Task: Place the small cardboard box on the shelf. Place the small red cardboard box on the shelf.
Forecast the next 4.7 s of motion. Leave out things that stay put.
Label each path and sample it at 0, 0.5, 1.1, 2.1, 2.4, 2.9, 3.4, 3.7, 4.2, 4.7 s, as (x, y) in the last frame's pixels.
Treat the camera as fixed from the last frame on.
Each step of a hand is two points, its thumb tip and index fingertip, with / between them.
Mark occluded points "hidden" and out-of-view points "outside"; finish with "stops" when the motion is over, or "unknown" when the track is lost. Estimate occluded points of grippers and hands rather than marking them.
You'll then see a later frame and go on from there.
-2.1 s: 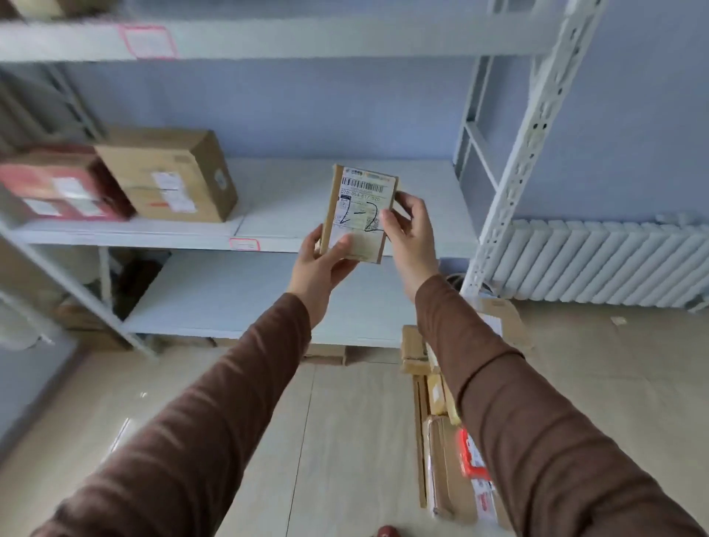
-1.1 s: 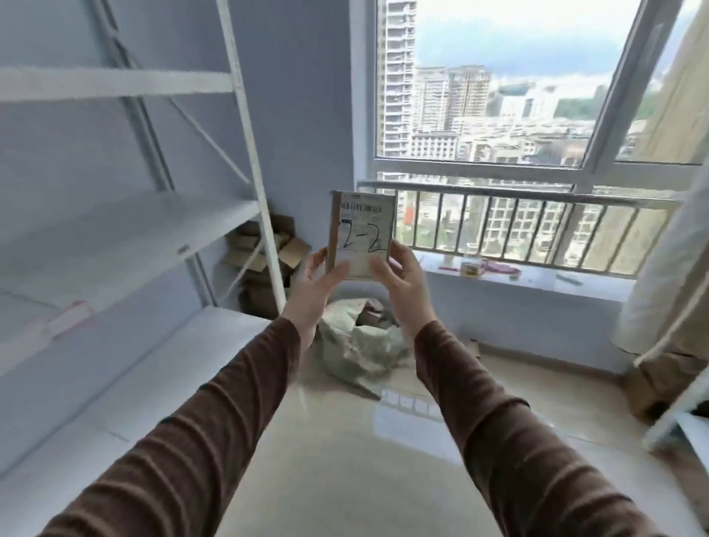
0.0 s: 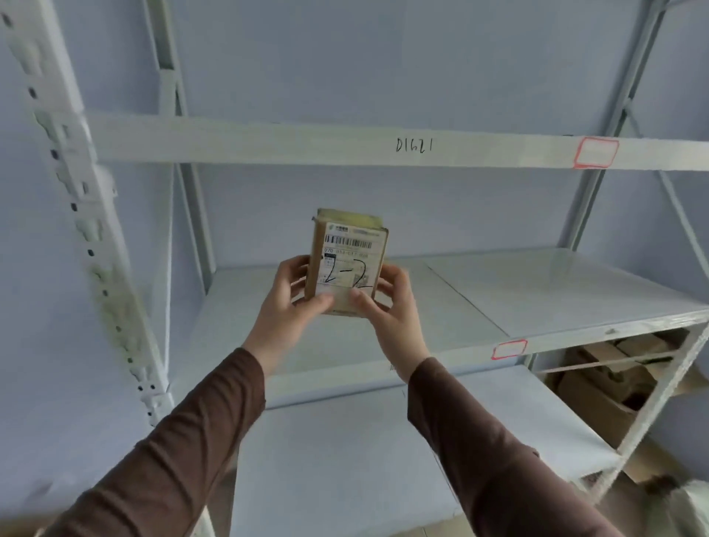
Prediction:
small brown cardboard box marked 2-2: (348, 266) (261, 345) (254, 323) stops
left hand: (333, 296)/(316, 263) (249, 380)/(234, 354) (247, 354)/(233, 333) (365, 451)/(359, 386) outside unknown
right hand: (356, 292)/(373, 273) (272, 369)/(287, 335) (264, 345)/(277, 325) (396, 456)/(426, 425) outside unknown

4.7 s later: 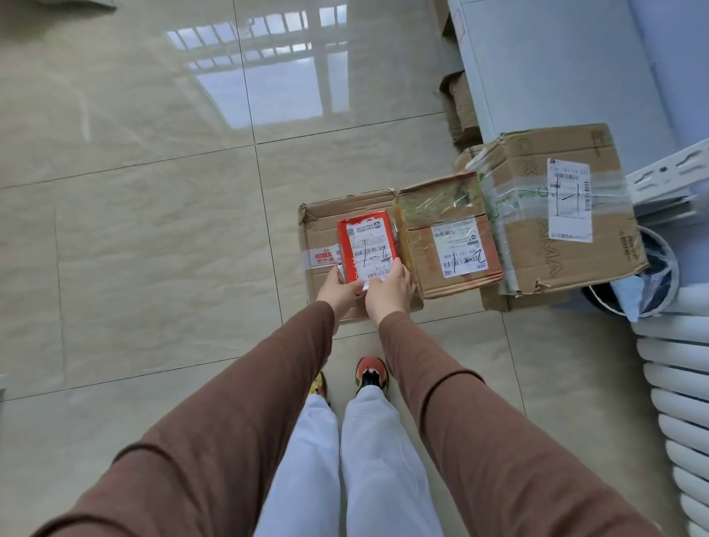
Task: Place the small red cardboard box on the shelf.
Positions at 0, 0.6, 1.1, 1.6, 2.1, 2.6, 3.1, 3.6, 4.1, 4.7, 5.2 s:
small red cardboard box: (369, 249) (311, 180) hidden hidden hidden hidden hidden hidden hidden hidden hidden
left hand: (363, 286)/(351, 271) (306, 229)/(286, 205) unknown
right hand: (379, 278)/(400, 258) (343, 221)/(344, 193) unknown

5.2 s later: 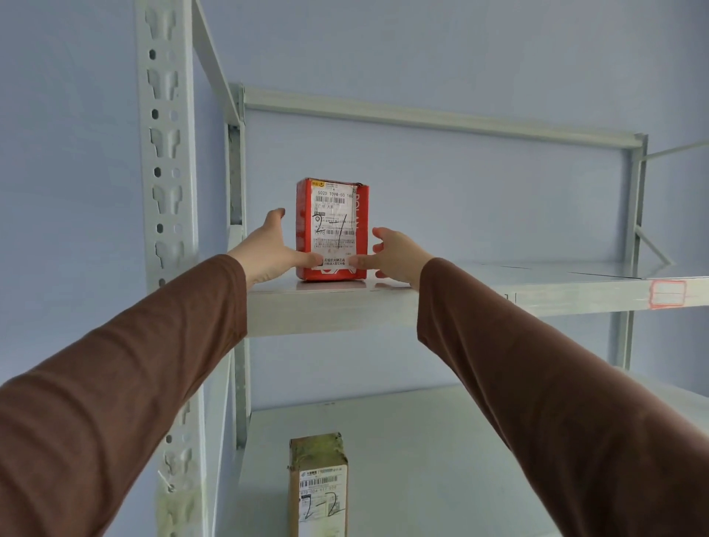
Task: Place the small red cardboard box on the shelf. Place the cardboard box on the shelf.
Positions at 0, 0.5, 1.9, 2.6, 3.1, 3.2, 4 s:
left hand: (324, 259)/(283, 210) (383, 280)/(363, 207) unknown
right hand: (346, 259)/(372, 231) (421, 284)/(447, 234) unknown

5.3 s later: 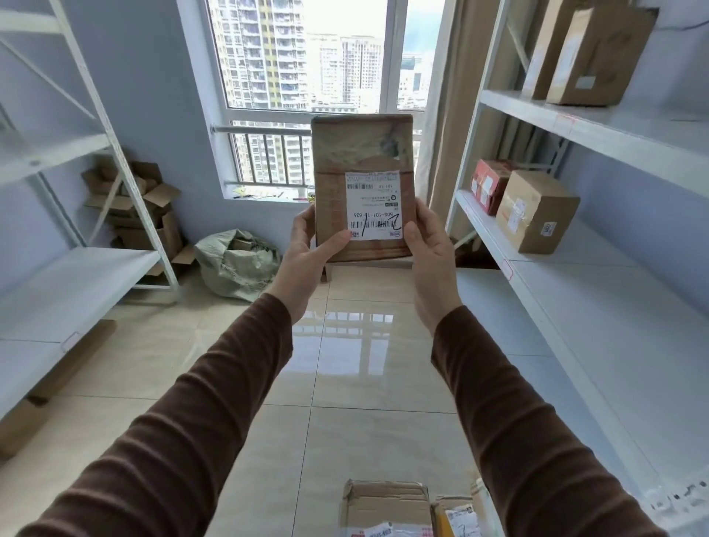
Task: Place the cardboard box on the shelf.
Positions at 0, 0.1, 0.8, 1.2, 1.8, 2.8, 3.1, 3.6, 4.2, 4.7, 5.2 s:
flat brown cardboard box with glossy tape: (364, 188) (329, 186) outside outside outside outside outside outside outside hidden hidden
left hand: (350, 236)/(329, 210) (316, 234)/(296, 208) outside outside outside outside outside outside outside outside (205, 339)/(219, 288)
right hand: (410, 226)/(411, 202) (375, 224)/(377, 198) outside outside outside outside outside outside outside outside/(10, 159) (219, 350)/(250, 310)

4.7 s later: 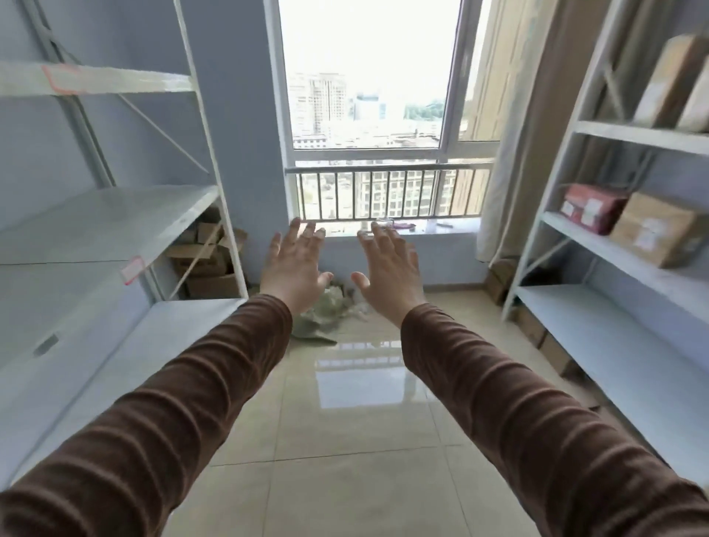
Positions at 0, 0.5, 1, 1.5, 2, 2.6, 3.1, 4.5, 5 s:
left hand: (331, 269)/(319, 223) (624, 400)/(609, 343) outside outside outside outside outside (685, 150)/(680, 131) outside/(708, 93)
right hand: (353, 272)/(362, 229) (662, 411)/(677, 365) outside outside outside outside outside outside outside

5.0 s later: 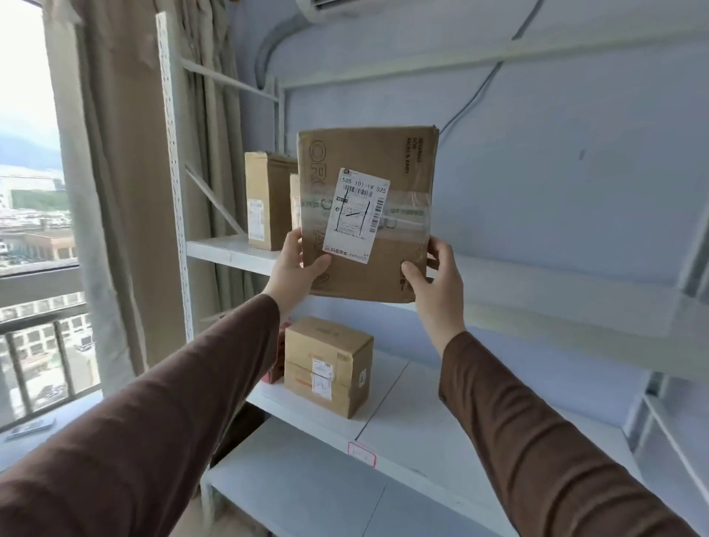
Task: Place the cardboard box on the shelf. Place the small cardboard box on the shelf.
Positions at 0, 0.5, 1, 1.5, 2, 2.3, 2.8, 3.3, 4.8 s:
large cardboard box with green-printed tape: (364, 214) (377, 222) (379, 221) (385, 219) (385, 217) (387, 217) (387, 217) hidden hidden
left hand: (327, 256)/(312, 232) (342, 251)/(337, 236) (351, 252)/(348, 242) (356, 251)/(352, 246) (355, 250)/(347, 240) (364, 253)/(345, 230) (414, 333)/(411, 295) outside/(477, 486) outside
right hand: (404, 262)/(421, 241) (401, 264)/(417, 246) (398, 262)/(414, 249) (401, 259)/(418, 247) (407, 261)/(424, 249) (414, 264)/(433, 247) (438, 344)/(455, 318) outside/(552, 526) outside

